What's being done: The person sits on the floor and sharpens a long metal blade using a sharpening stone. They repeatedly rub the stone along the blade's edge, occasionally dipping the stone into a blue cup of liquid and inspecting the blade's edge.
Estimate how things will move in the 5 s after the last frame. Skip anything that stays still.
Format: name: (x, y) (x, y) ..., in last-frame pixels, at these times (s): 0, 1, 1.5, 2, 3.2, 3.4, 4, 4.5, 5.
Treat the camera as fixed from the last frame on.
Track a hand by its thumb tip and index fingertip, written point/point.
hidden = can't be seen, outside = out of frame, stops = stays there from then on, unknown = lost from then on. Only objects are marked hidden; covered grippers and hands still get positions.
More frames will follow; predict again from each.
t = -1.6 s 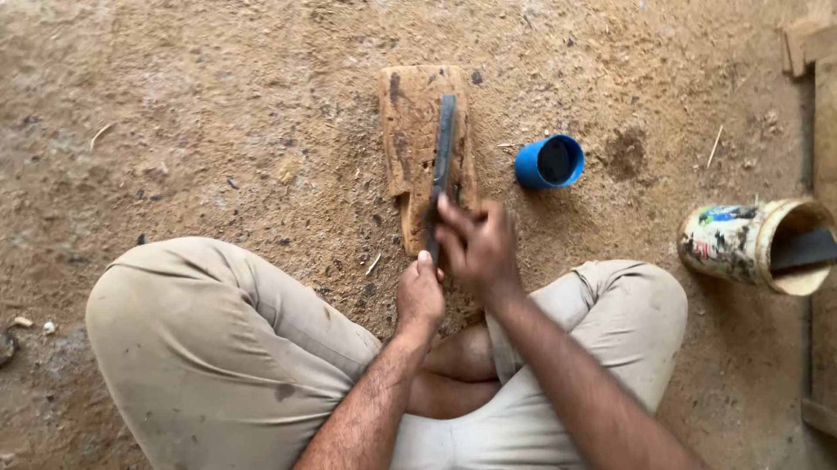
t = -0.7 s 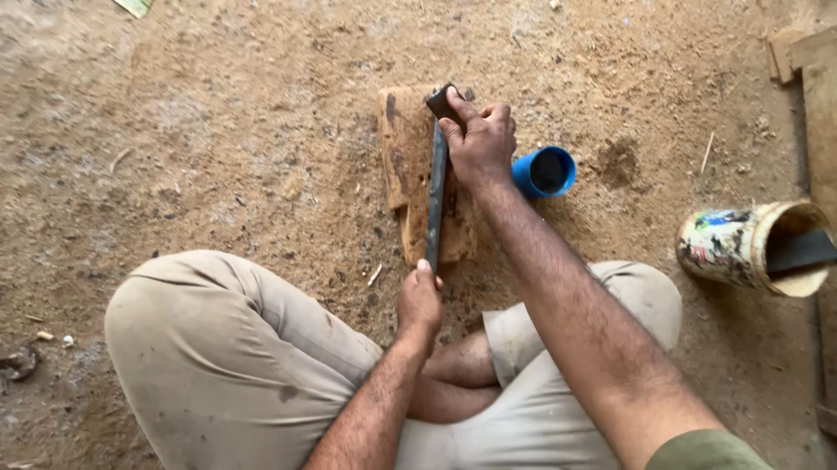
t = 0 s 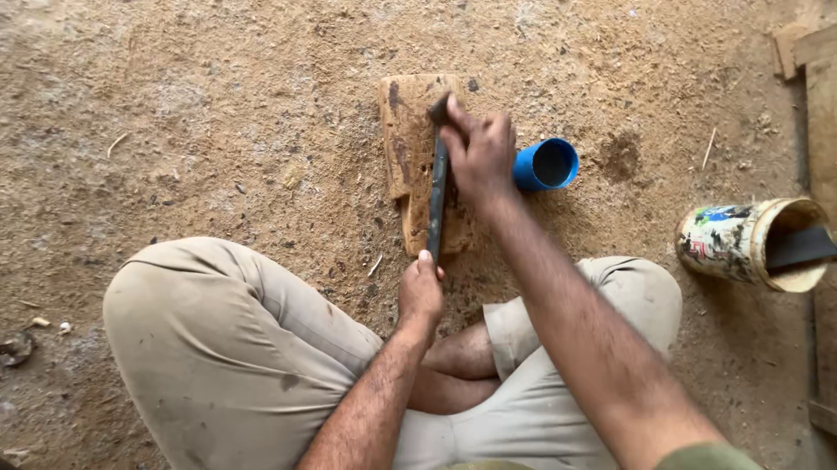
dark rectangular sharpening stone: (455, 117) (453, 191) (451, 225) (459, 138) (462, 103) (454, 203) (453, 158) (458, 105) (457, 155)
right hand: (444, 141)/(452, 109) (445, 204)/(448, 171) (443, 240)/(445, 208) (450, 159)/(456, 133) (452, 118)/(459, 88) (443, 218)/(440, 187) (445, 173)/(447, 140) (448, 118)/(456, 88) (448, 172)/(449, 144)

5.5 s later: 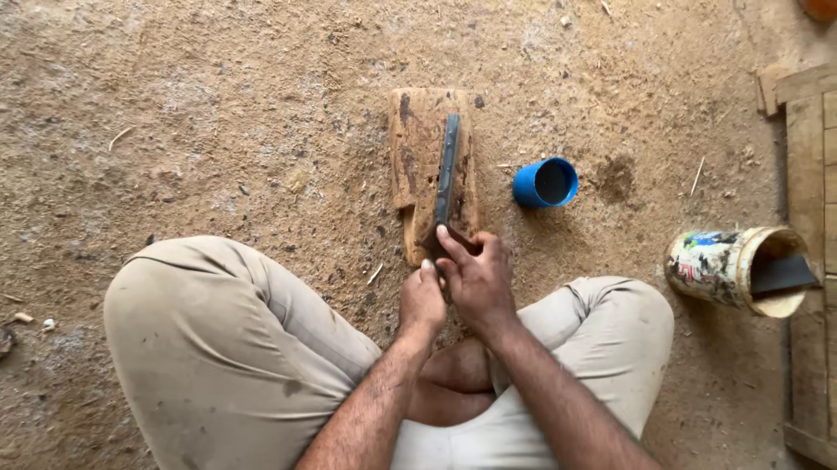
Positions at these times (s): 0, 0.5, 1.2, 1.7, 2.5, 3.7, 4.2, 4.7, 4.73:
dark rectangular sharpening stone: (452, 245) (466, 161) (461, 180) (465, 121) (466, 146) (470, 114) (466, 190) (458, 241) (457, 241)
right hand: (441, 255)/(441, 224) (459, 177)/(466, 145) (452, 197)/(449, 166) (457, 129)/(466, 103) (455, 163)/(474, 133) (461, 123)/(470, 98) (456, 207)/(458, 178) (445, 249)/(447, 217) (446, 245)/(448, 212)

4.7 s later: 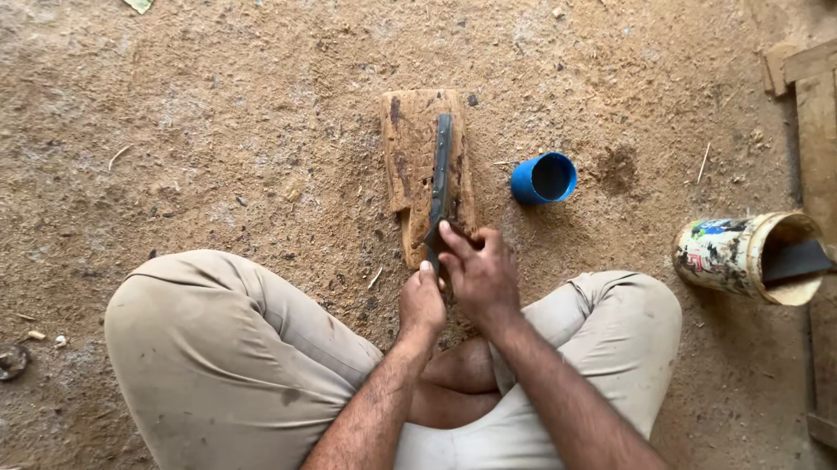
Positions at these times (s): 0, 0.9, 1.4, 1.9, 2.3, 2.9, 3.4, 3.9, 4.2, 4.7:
dark rectangular sharpening stone: (451, 244) (459, 145) (454, 245) (454, 194) (462, 128) (463, 142) (454, 237) (456, 193) (459, 186) (457, 245)
right hand: (441, 248)/(441, 215) (450, 164)/(455, 136) (445, 257)/(443, 226) (449, 210)/(447, 176) (451, 146)/(458, 120) (453, 157)/(458, 131) (447, 251)/(448, 221) (448, 214)/(449, 185) (452, 201)/(452, 175) (447, 262)/(447, 231)

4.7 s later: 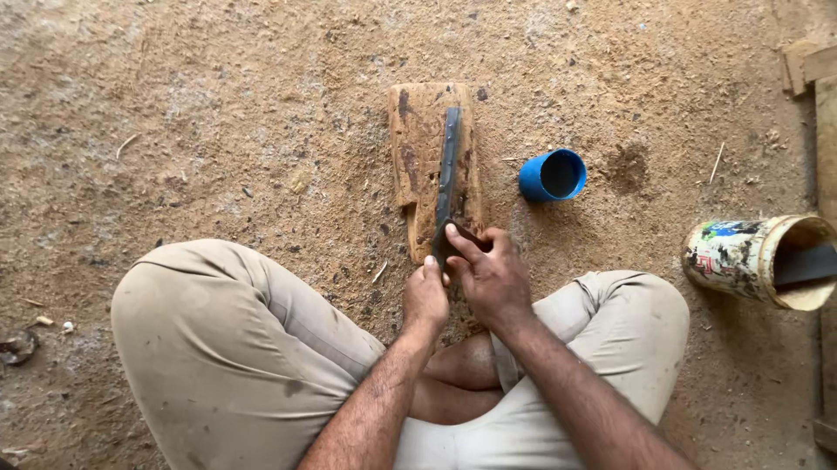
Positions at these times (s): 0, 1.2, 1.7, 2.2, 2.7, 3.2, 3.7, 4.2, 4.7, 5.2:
long metal blade: (446, 185) (445, 186) (461, 167) (493, 318) (539, 339) (551, 331) (553, 319) (353, 249) (351, 248) (358, 250)
dark rectangular sharpening stone: (462, 242) (482, 129) (464, 217) (475, 227) (475, 227) (475, 227) (475, 227) (475, 224) (471, 221) (476, 231)
left hand: (427, 258)/(447, 281) (426, 259)/(447, 283) (451, 267)/(472, 285) (457, 298)/(445, 293) (461, 297)/(452, 302) (444, 297)/(464, 307) (467, 308)/(471, 303) (247, 296)/(254, 284) (271, 295)/(269, 284) (284, 300)/(274, 294)
right hand: (451, 259)/(452, 227) (471, 143)/(483, 111) (467, 224)/(443, 228) (517, 335)/(517, 319) (566, 355)/(565, 344) (574, 343)/(579, 337) (574, 323)/(579, 317) (470, 251)/(495, 209) (475, 251)/(490, 218) (481, 259)/(487, 219)

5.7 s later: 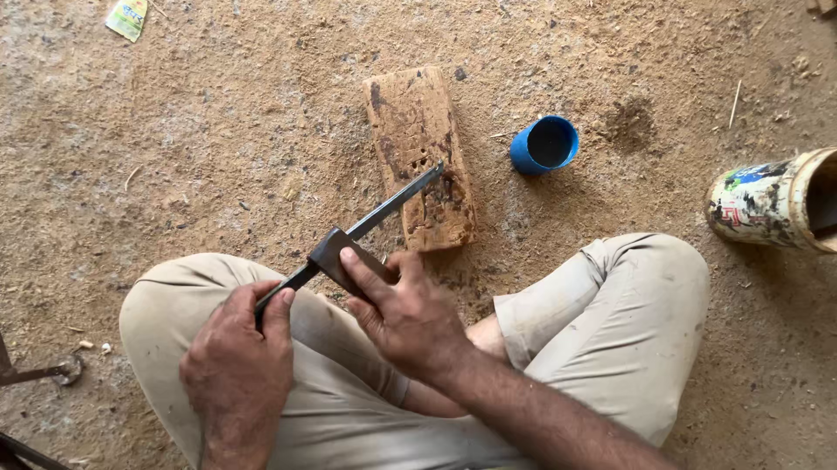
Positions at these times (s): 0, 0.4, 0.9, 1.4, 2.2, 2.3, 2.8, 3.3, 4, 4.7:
dark rectangular sharpening stone: (351, 265) (415, 201) (400, 214) (393, 228) (386, 220) (347, 263) (327, 273) (351, 250) (437, 183) (333, 260)
right hand: (356, 292)/(350, 242) (407, 228)/(409, 208) (400, 240)/(411, 207) (401, 253)/(406, 212) (386, 257)/(389, 209) (346, 299)/(346, 248) (340, 309)/(330, 262) (360, 281)/(354, 233) (430, 203)/(445, 169) (337, 297)/(328, 242)

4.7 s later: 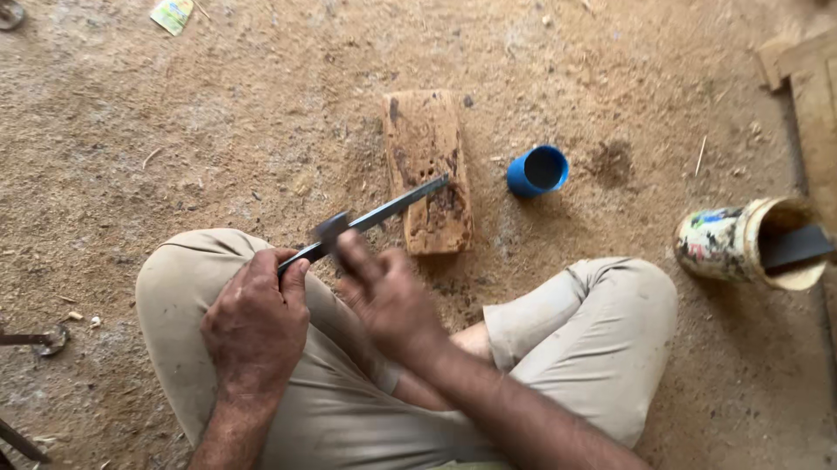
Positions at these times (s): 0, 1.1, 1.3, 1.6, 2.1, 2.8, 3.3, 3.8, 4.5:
dark rectangular sharpening stone: (348, 248) (350, 258) (447, 193) (364, 255) (363, 251) (437, 197) (424, 199) (412, 211) (446, 194)
right hand: (348, 283)/(346, 231) (356, 287)/(355, 243) (432, 197)/(448, 167) (358, 284)/(362, 237) (360, 282)/(367, 234) (425, 219)/(440, 188) (417, 224)/(420, 213) (409, 236)/(411, 207) (433, 209)/(446, 184)

